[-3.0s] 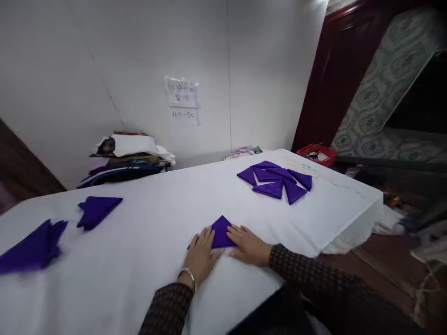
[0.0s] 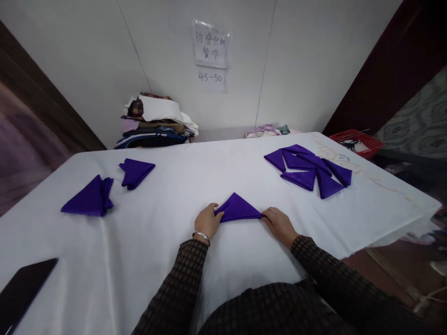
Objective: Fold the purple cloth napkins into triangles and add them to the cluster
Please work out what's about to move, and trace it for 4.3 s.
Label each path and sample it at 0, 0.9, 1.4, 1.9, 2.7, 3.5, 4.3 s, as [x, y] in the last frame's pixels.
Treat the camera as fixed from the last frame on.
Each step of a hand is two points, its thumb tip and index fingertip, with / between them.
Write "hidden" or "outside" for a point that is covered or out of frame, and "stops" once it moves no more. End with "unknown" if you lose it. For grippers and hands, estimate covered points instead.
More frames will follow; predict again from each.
left hand: [221, 212]/[218, 206] [219, 213]/[216, 207] [210, 219]/[213, 209] [234, 220]/[231, 203] [210, 222]/[204, 209] [216, 213]/[213, 206] [233, 220]/[229, 203]
right hand: [263, 217]/[260, 217] [223, 228]/[223, 206] [222, 228]/[222, 205] [224, 225]/[221, 205] [222, 227]/[222, 205] [221, 227]/[222, 204] [225, 226]/[221, 204]

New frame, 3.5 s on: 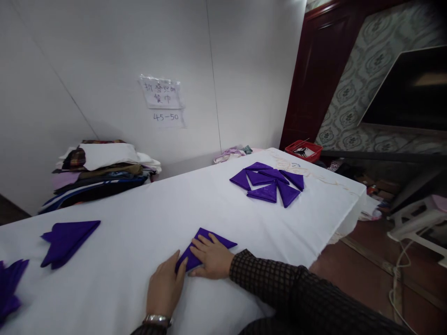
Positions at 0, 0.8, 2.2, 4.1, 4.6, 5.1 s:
purple cloth napkin: [200, 247] [206, 241] [226, 237] [276, 164] stops
left hand: [184, 260]/[181, 252] [204, 262]/[198, 243] [222, 230]/[217, 231] unknown
right hand: [189, 278]/[189, 247] [195, 275]/[188, 248] [239, 234]/[225, 225] [277, 164]/[275, 164] [280, 166]/[280, 165] [282, 164]/[282, 162]

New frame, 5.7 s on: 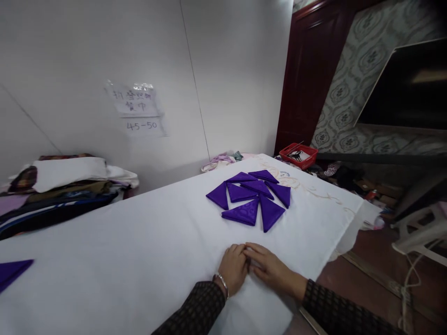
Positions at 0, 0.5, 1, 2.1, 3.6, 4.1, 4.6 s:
purple cloth napkin: [10, 273] [10, 273] [10, 273] [1, 288] [165, 311] [166, 315] [158, 319]
left hand: [245, 264]/[252, 255] outside/[167, 328] unknown
right hand: [252, 270]/[241, 254] outside/[219, 310] outside outside [163, 313]/[168, 315] [165, 313]/[171, 317] [157, 324]/[162, 316]

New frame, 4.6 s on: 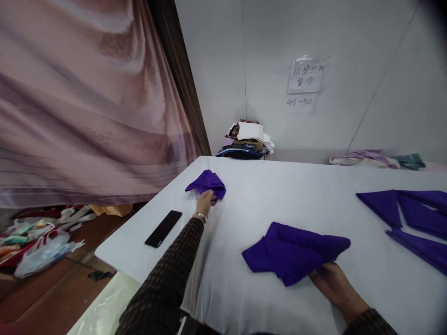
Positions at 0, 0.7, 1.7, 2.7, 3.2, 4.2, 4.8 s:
purple cloth napkin: [295, 252] [303, 256] [346, 287] [327, 299] [323, 300] [328, 284] [340, 287]
purple cloth napkin: [197, 174] [211, 185] stops
right hand: [311, 259]/[312, 256] [353, 266]/[353, 248] [342, 262]/[340, 272] [352, 241]/[349, 246] [352, 243]/[347, 246] [398, 220]/[399, 217] outside

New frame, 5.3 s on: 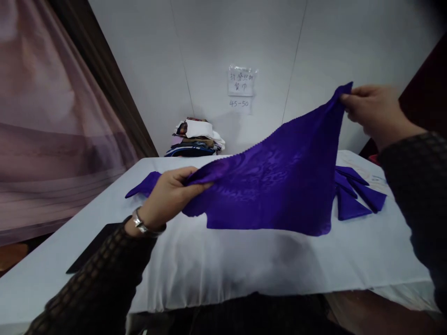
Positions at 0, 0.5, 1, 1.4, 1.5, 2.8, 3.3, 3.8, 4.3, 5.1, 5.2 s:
purple cloth napkin: [276, 181] [215, 170] [217, 215] [228, 198] [228, 198] [236, 142] [240, 206] [239, 210] [241, 199] [242, 201] [244, 202]
left hand: [213, 184]/[210, 180] [220, 224]/[227, 219] [197, 252]/[204, 248] [185, 217]/[190, 211] [185, 216]/[190, 211] [162, 124]/[163, 130] [185, 225]/[186, 230] [179, 228]/[182, 232] [199, 187]/[203, 186] [207, 197]/[208, 194] [207, 198]/[208, 194]
right hand: [340, 96]/[338, 102] [194, 88]/[192, 89] [239, 196]/[234, 193] [259, 222]/[257, 212] [257, 220]/[255, 212] [323, 133]/[321, 133] [309, 226]/[306, 216] [309, 225]/[305, 219] [273, 183]/[274, 182] [276, 186]/[275, 183] [276, 186]/[276, 182]

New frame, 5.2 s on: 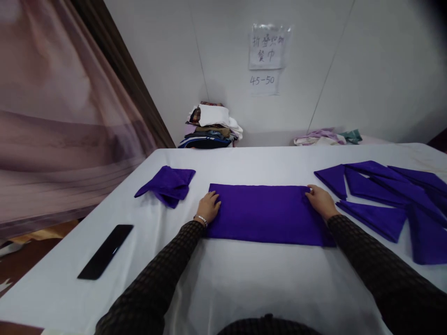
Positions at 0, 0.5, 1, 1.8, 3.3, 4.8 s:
purple cloth napkin: [264, 214] [255, 211] stops
left hand: [219, 202]/[221, 196] [231, 201]/[223, 190] [229, 200]/[222, 189] unknown
right hand: [307, 192]/[306, 186] [269, 215]/[268, 200] [287, 200]/[294, 190] [251, 216]/[255, 199] [302, 231]/[307, 215] [285, 233]/[288, 215]

